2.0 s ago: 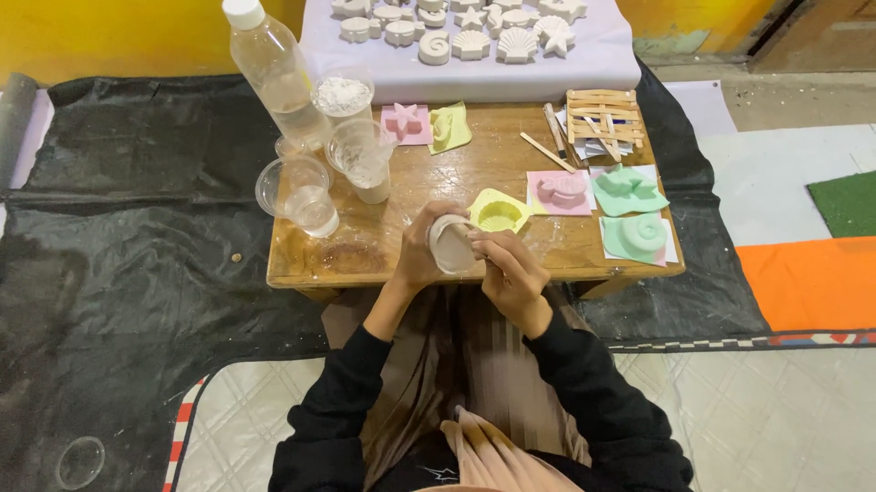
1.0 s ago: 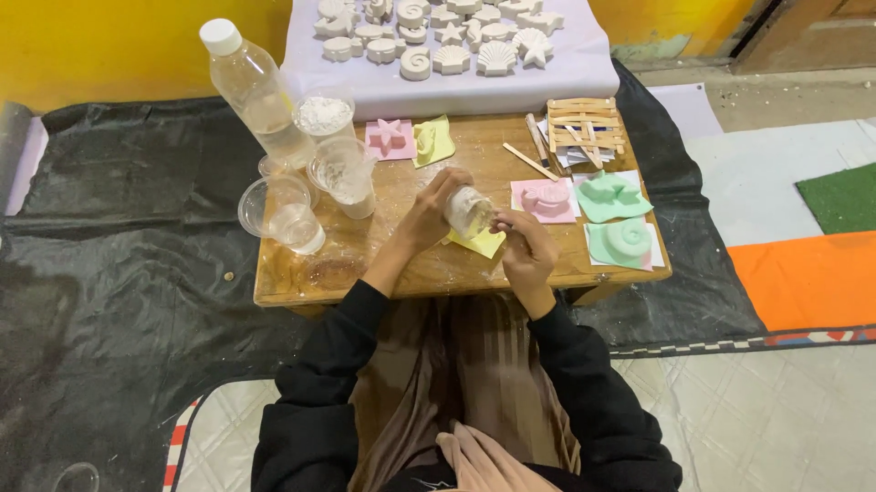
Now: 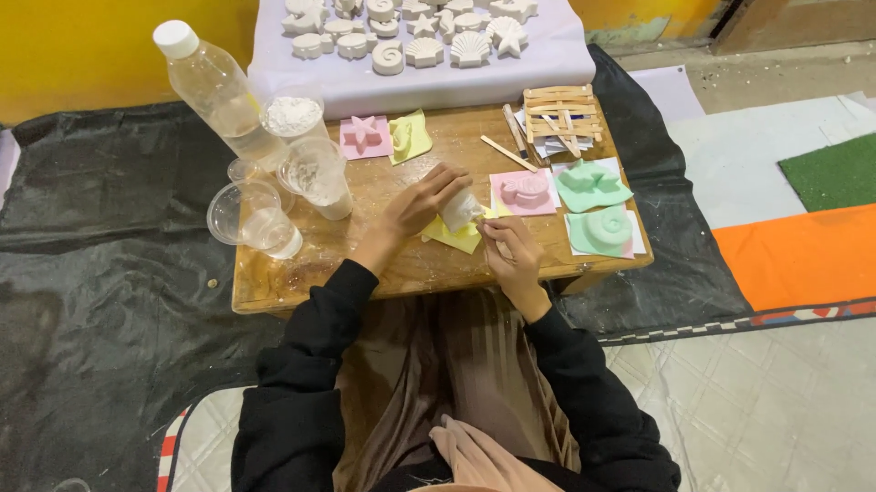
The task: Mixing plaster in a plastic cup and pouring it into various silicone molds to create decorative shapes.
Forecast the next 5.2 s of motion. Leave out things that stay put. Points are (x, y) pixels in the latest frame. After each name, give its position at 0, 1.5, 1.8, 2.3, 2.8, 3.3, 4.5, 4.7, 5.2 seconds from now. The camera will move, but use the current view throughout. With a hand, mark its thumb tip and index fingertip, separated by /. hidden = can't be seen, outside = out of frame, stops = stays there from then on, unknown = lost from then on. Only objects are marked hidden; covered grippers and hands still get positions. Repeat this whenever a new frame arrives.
right hand: (478, 223)/(481, 228) (483, 243)/(481, 248) (491, 234)/(484, 244) (499, 219)/(483, 231) (500, 214)/(482, 227) (504, 211)/(490, 225) (483, 229)/(483, 235) (501, 231)/(500, 238) (490, 225)/(485, 229)

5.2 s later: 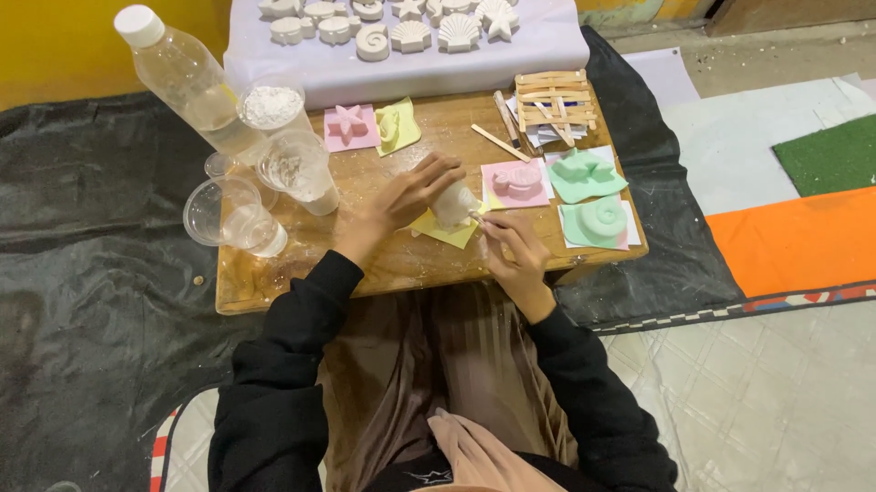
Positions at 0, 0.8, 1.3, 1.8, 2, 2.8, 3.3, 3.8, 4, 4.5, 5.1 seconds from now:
small clear plastic mixing cup: (454, 205) (448, 201) (440, 196) (442, 193) (442, 193) (435, 183) (439, 193) (442, 196) (439, 192) (423, 178) (431, 180)
plaster-coated stirring stick: (476, 217) (471, 221) (466, 214) (474, 223) (474, 221) (463, 221) (465, 206) (471, 214) (477, 223) (465, 211) (459, 212)
left hand: (438, 177)/(464, 176) (429, 178)/(455, 169) (443, 176)/(448, 165) (433, 174)/(451, 166) (423, 169)/(452, 164) (407, 180)/(435, 159) (420, 179)/(449, 162) (433, 172)/(454, 163) (421, 167)/(451, 162) (409, 174)/(420, 152) (406, 182)/(429, 154)
right hand: (485, 223)/(480, 226) (474, 221)/(473, 224) (467, 214)/(467, 219) (480, 226)/(483, 231) (489, 225)/(492, 233) (468, 224)/(471, 231) (468, 209)/(469, 215) (478, 213)/(477, 223) (497, 224)/(494, 234) (487, 220)/(489, 231) (471, 216)/(471, 223)

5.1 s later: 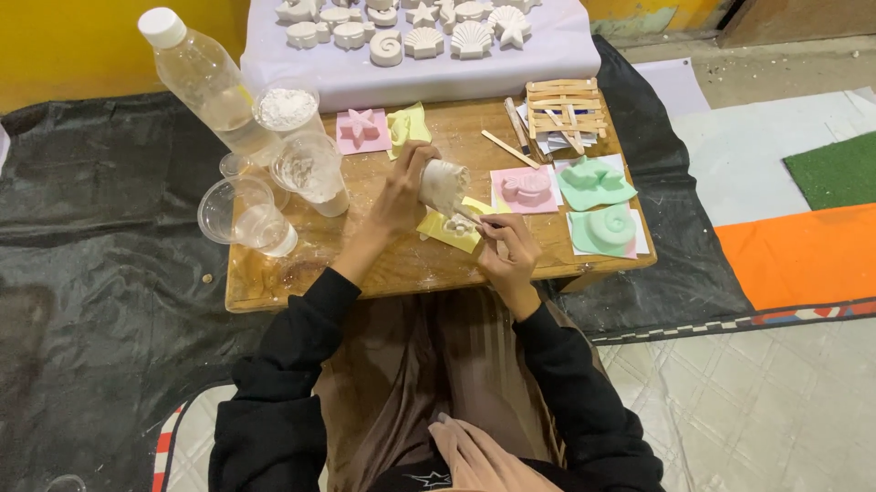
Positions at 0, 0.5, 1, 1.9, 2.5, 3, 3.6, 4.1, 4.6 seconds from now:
small clear plastic mixing cup: (442, 184) (446, 191) (434, 181) (438, 186) (400, 190) (384, 213) stops
plaster-coated stirring stick: (469, 216) (478, 204) (479, 211) (487, 205) (484, 216) (498, 210) (480, 192) (484, 189) (486, 183)
left hand: (417, 186)/(440, 159) (422, 189)/(446, 163) (429, 184)/(431, 154) (424, 192)/(429, 165) (428, 223)/(385, 182) (427, 275)/(414, 256) (442, 231)/(435, 230) (441, 238)/(443, 237) (442, 238)/(448, 242)
right hand: (481, 220)/(481, 228) (478, 210)/(484, 209) (498, 218)/(502, 218) (513, 208)/(514, 214) (513, 220)/(511, 229) (528, 207)/(524, 226) (504, 203)/(502, 204) (511, 200)/(510, 204) (508, 196)/(511, 197)

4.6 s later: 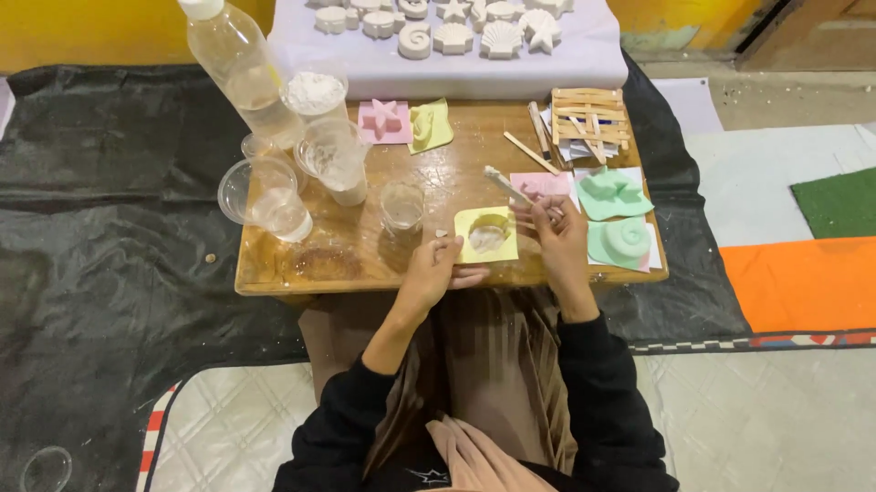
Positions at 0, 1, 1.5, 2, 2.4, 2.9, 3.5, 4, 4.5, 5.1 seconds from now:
small clear plastic mixing cup: (401, 209) (401, 209) (401, 209) (401, 209) (407, 209) (432, 230) (445, 229) (446, 225) (437, 228) (441, 221)
plaster-coated stirring stick: (509, 187) (506, 204) (499, 207) (513, 207) (478, 203) (455, 229) (482, 235) (470, 237) (466, 233) (461, 244)
yellow silicone mold with round cavity: (487, 235) (472, 239) stops
left hand: (461, 239)/(464, 243) (450, 248)/(439, 246) (446, 248)/(437, 248) (433, 263)/(424, 262) (426, 234)/(399, 197) (463, 229)/(437, 191) (460, 214)/(450, 191) (469, 210)/(453, 185) (452, 211)/(436, 190) (445, 200)/(441, 186)
right hand: (530, 202)/(533, 204) (527, 216)/(529, 216) (524, 221)/(526, 219) (536, 221)/(536, 222) (510, 204)/(516, 204) (455, 235)/(451, 239) (499, 236)/(489, 244) (493, 238)/(477, 250) (490, 237)/(474, 242) (463, 251)/(466, 253)

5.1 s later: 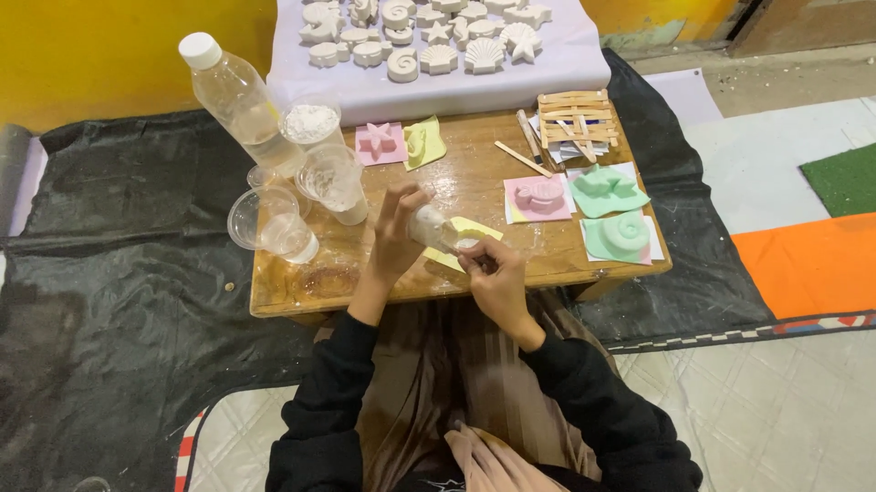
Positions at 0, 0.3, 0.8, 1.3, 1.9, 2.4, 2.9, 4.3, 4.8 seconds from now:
small clear plastic mixing cup: (434, 228) (437, 223) (424, 208) (427, 209) (443, 213) (465, 227) (410, 212) (392, 233) (392, 233)
plaster-coated stirring stick: (456, 249) (457, 248) (463, 228) (466, 239) (492, 239) (494, 241) (483, 241) (404, 230) (408, 228)
left hand: (437, 209)/(431, 196) (433, 205)/(434, 187) (415, 213)/(414, 183) (421, 222)/(424, 187) (418, 214)/(439, 185) (436, 201)/(472, 192) (427, 234)/(401, 205) (440, 266)/(440, 267) (441, 261)/(440, 258)
right hand: (459, 256)/(461, 257) (455, 258)/(457, 252) (475, 236)/(478, 236) (475, 248)/(474, 249) (526, 247)/(520, 251) (523, 243)/(514, 247) (523, 239)/(509, 247) (429, 219)/(420, 203) (488, 237)/(488, 230)

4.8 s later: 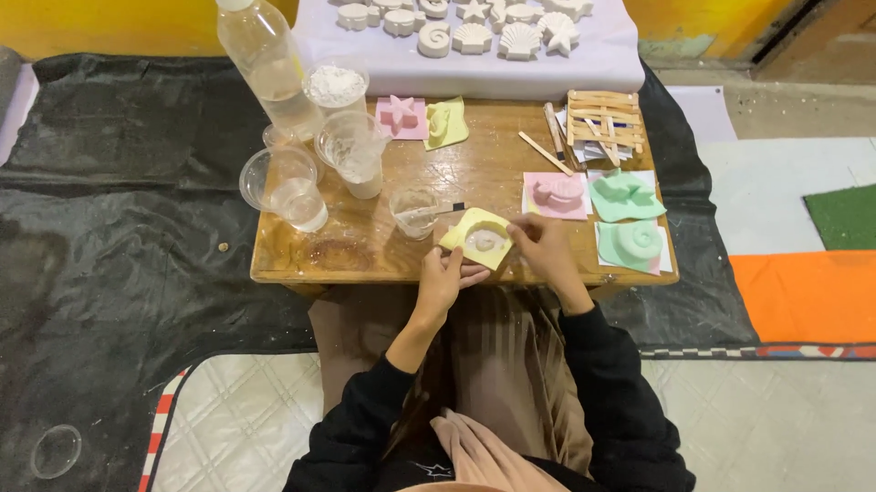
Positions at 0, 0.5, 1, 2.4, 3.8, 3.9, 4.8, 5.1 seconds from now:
yellow silicone mold with round cavity: (482, 238) (488, 237) (485, 228) (488, 237) (486, 230) (494, 224) stops
left hand: (458, 247)/(455, 244) (463, 245)/(459, 241) (459, 245)/(447, 248) (456, 253)/(450, 250) (473, 239)/(464, 229) (476, 232)/(467, 221) (477, 233)/(472, 229) (474, 227)/(468, 223)
right hand: (506, 228)/(507, 222) (512, 223)/(515, 204) (523, 213)/(537, 181) (528, 225)/(535, 199) (518, 222)/(535, 197) (529, 216)/(548, 194) (532, 222)/(551, 196) (537, 209)/(558, 186)

